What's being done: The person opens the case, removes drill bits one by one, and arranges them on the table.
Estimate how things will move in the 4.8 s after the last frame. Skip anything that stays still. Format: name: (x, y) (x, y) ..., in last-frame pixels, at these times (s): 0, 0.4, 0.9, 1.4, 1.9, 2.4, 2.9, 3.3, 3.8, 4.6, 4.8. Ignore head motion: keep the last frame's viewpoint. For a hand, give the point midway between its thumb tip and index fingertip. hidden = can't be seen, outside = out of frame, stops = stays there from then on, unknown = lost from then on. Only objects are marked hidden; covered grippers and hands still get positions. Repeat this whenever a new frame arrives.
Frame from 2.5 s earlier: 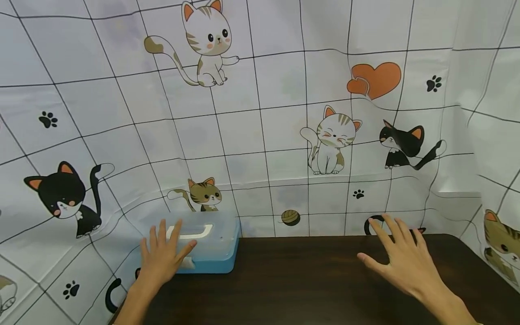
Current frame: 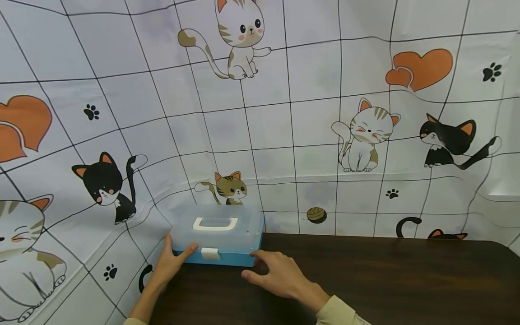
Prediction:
right hand: (243, 261) (231, 261) (220, 261) (220, 256) (215, 253) (214, 253) (215, 256) (218, 257) (216, 256) (218, 266) (220, 267)

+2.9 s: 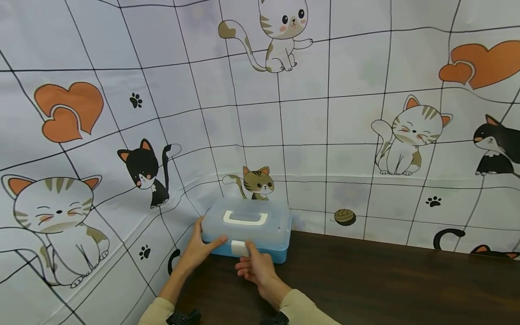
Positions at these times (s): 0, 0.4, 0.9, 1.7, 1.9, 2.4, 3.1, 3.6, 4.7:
right hand: (240, 249) (243, 250) (242, 249) (243, 259) (245, 260) (249, 262) (250, 260) (276, 233) (280, 232)

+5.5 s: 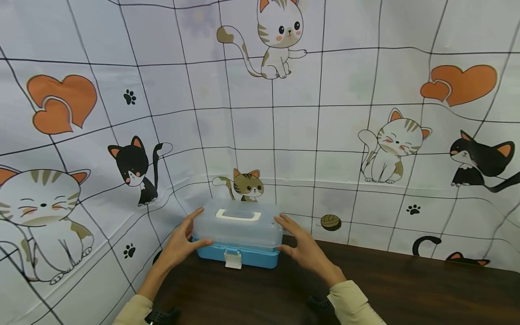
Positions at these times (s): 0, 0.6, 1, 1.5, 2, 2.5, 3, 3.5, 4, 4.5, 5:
blue plastic case with clear lid: (238, 235) (239, 238) (241, 244) (250, 253) (262, 257) (276, 265) (289, 267) (292, 266) (293, 269) (304, 277) (315, 282)
left hand: (205, 225) (202, 222) (205, 221) (211, 221) (211, 221) (223, 219) (239, 208) (247, 215) (246, 217) (254, 227) (261, 237)
right hand: (273, 232) (276, 230) (281, 228) (294, 227) (307, 224) (324, 223) (341, 217) (341, 223) (341, 224) (350, 234) (355, 242)

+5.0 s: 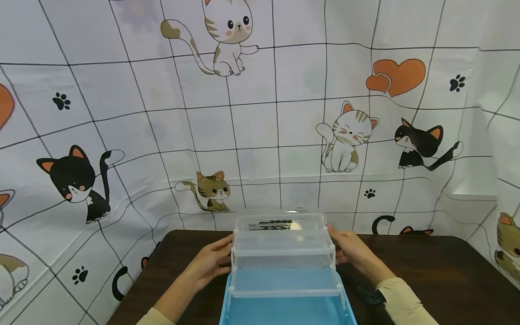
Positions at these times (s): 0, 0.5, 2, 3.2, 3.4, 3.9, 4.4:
left hand: (231, 238) (233, 242) (233, 242) (240, 230) stops
right hand: (321, 231) (322, 238) (333, 237) (289, 219) stops

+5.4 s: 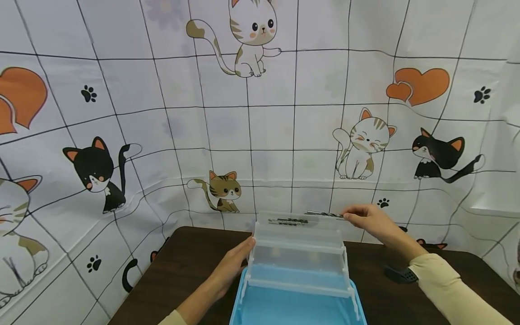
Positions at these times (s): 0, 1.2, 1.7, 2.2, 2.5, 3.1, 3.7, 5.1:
dark metal drill bit: (325, 214) (385, 261) stops
right hand: (339, 214) (396, 260) (393, 264) (390, 253) (369, 234) (312, 219) (296, 222) (300, 218)

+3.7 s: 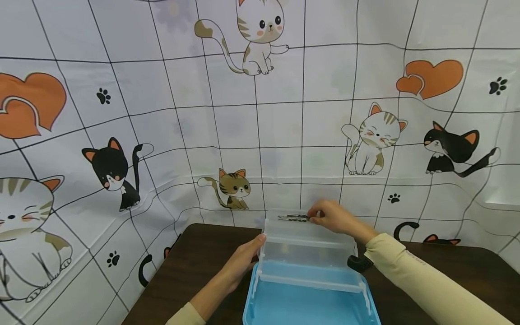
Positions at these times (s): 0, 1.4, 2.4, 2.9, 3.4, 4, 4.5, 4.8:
thin metal drill bit: (296, 217) (299, 217) (365, 217) (392, 248) (395, 261) stops
right hand: (305, 219) (309, 215) (377, 219) (400, 249) (402, 261) (402, 263) (386, 240) (358, 226)

